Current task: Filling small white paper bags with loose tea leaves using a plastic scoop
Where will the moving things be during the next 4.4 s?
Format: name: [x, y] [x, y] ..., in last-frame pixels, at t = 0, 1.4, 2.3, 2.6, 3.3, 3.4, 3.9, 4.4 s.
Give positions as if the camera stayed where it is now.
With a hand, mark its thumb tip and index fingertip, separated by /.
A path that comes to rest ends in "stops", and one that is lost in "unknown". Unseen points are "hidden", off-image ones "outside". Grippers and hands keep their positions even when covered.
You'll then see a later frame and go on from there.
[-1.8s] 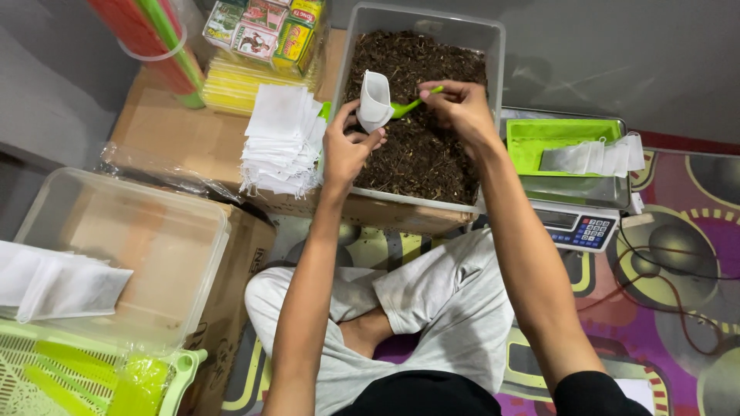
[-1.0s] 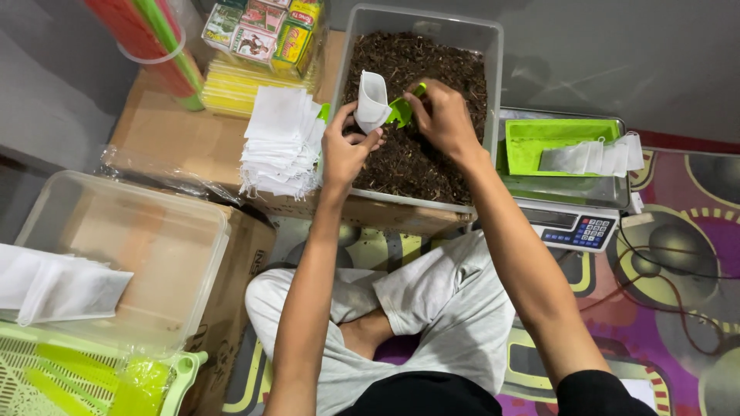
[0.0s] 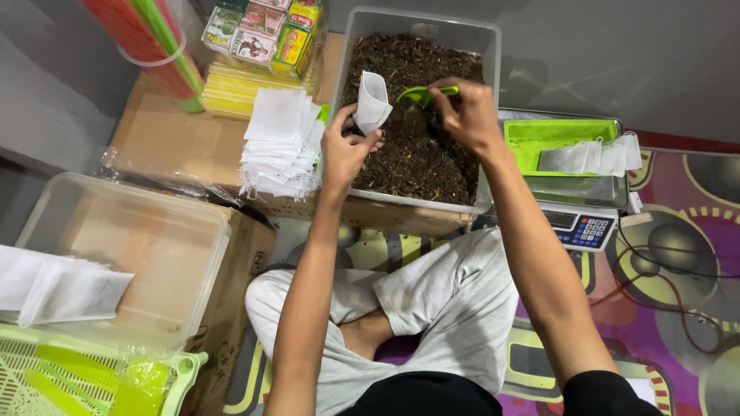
small white drawstring tea bag: [372, 103] [357, 95] [360, 98] [362, 100] [363, 103] [363, 101] [364, 103] [371, 105]
green plastic scoop: [428, 94] [397, 136] [424, 93] [422, 98] [411, 99] [414, 97] [431, 84] [416, 64]
left hand: [379, 131]/[361, 104] [368, 122]/[343, 100] [371, 126]/[348, 101] [369, 128]/[347, 102] [370, 129]/[349, 103] [369, 128]/[349, 102] [374, 131]/[354, 106] [381, 134]/[358, 107]
right hand: [434, 94]/[431, 94] [397, 134]/[399, 134] [429, 85]/[427, 88] [427, 92]/[426, 94] [417, 97]/[413, 95] [421, 93]/[415, 92] [440, 77]/[439, 79] [428, 54]/[423, 58]

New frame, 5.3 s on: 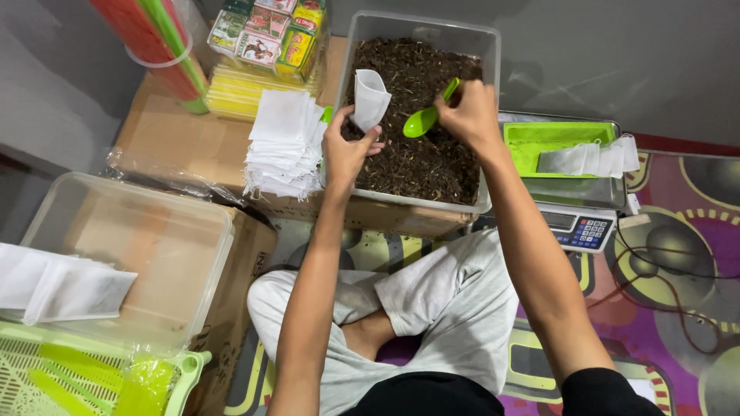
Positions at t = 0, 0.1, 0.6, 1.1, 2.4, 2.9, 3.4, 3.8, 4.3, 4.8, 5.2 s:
small white drawstring tea bag: [370, 99] [371, 100] [369, 101] [373, 101] [375, 91] [375, 95] [396, 91] [406, 83] [390, 90] [372, 86] [373, 89]
green plastic scoop: [431, 112] [425, 116] [439, 103] [433, 113] [445, 96] stops
left hand: [380, 128]/[360, 109] [379, 128]/[356, 106] [379, 127]/[356, 105] [381, 131]/[359, 106] [387, 109]/[376, 97] [381, 107]/[372, 98] [387, 117]/[377, 101] [379, 111]/[374, 102] [389, 114]/[383, 102] [377, 113]/[371, 103] [385, 119]/[373, 101]
right hand: [440, 101]/[437, 106] [436, 107]/[434, 111] [444, 92]/[444, 96] [442, 106]/[437, 109] [394, 114]/[400, 98] [393, 119]/[397, 105] [399, 107]/[409, 97] [405, 100]/[409, 101] [403, 100]/[403, 97] [400, 105]/[402, 99] [406, 104]/[401, 99]

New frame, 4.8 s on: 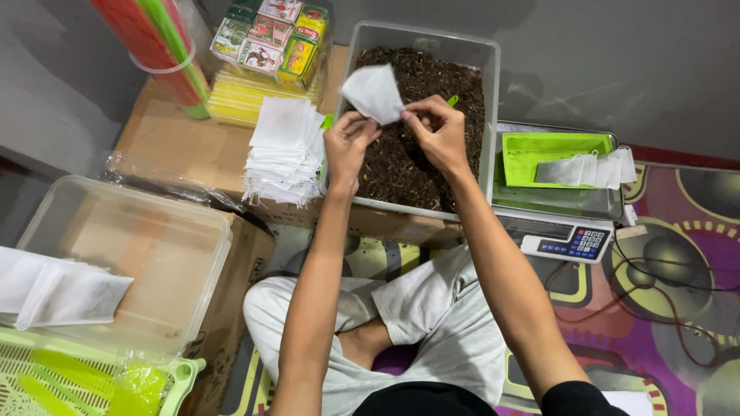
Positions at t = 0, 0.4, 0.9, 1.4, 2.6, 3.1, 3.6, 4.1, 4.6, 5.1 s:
small white drawstring tea bag: [373, 94] [374, 97] [383, 96] [384, 94] [382, 87] [394, 92] [401, 83] [401, 92] [390, 97] [386, 112]

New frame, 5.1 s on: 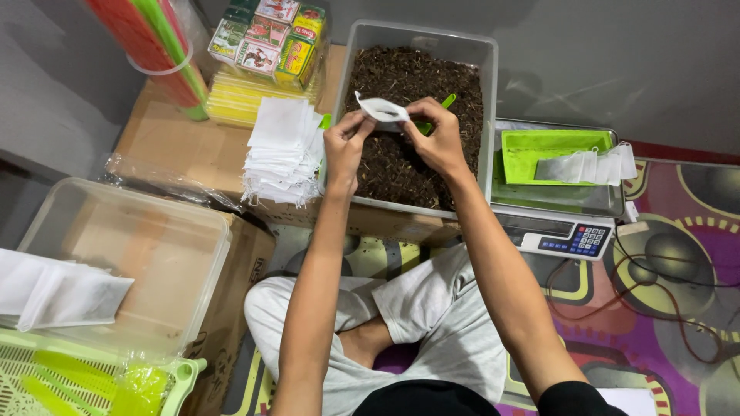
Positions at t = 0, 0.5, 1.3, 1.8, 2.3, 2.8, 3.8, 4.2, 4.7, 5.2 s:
small white drawstring tea bag: [384, 112] [396, 109] [387, 106] [389, 95] [397, 96] [395, 107] [395, 103] [381, 105] [381, 106] [384, 95]
left hand: [377, 114]/[372, 107] [394, 123]/[387, 112] [377, 113]/[370, 109] [379, 116]/[369, 102] [389, 126]/[377, 107] [388, 132]/[385, 112] [385, 125]/[376, 101] [378, 113]/[376, 114] [368, 110]/[369, 109] [383, 117]/[374, 110]

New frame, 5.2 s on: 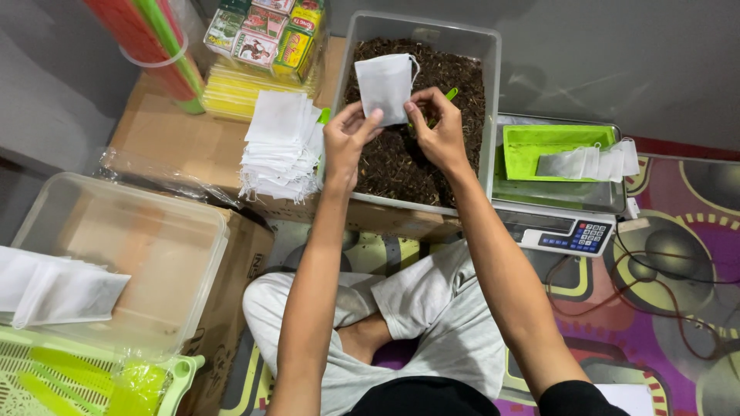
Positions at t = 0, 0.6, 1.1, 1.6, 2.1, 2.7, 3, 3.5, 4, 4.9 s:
small white drawstring tea bag: [385, 89] [384, 101] [389, 93] [388, 106] [399, 91] [387, 98] [381, 86] [380, 95] [399, 99] [389, 104]
left hand: [384, 111]/[375, 104] [382, 107]/[378, 107] [386, 111]/[381, 103] [383, 114]/[377, 108] [394, 123]/[375, 96] [385, 119]/[372, 100] [383, 115]/[372, 102] [381, 120]/[371, 101] [379, 111]/[371, 104] [377, 108]/[373, 101]
right hand: [407, 102]/[407, 99] [402, 109]/[404, 102] [402, 107]/[404, 106] [395, 110]/[397, 111] [403, 103]/[408, 112] [392, 122]/[397, 104] [394, 121]/[401, 106] [392, 119]/[396, 113] [394, 114]/[400, 106] [396, 116]/[402, 113]

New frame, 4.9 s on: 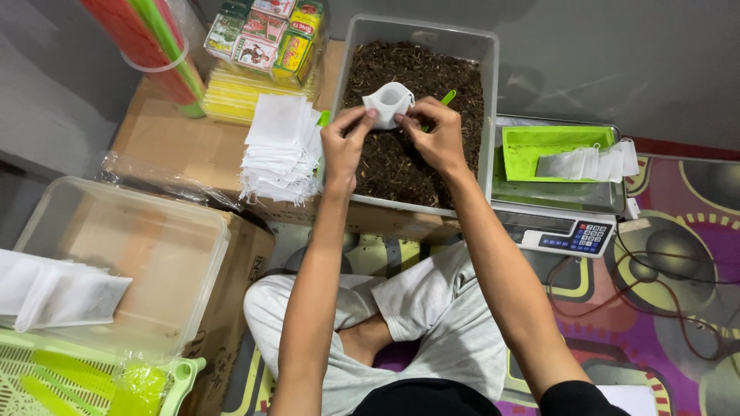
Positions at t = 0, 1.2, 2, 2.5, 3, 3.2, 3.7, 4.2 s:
small white drawstring tea bag: [388, 105] [389, 118] [384, 115] [386, 124] [394, 112] [395, 110] [379, 91] [376, 89]
left hand: [376, 110]/[372, 103] [388, 116]/[386, 106] [378, 109]/[377, 103] [380, 112]/[372, 106] [382, 116]/[368, 106] [397, 132]/[381, 113] [382, 121]/[365, 104] [385, 117]/[372, 102]
right hand: [395, 118]/[401, 114] [390, 119]/[395, 98] [423, 104]/[407, 95] [396, 113]/[396, 109] [403, 102]/[410, 101] [399, 104]/[408, 105] [397, 112]/[398, 104] [396, 118]/[395, 103]

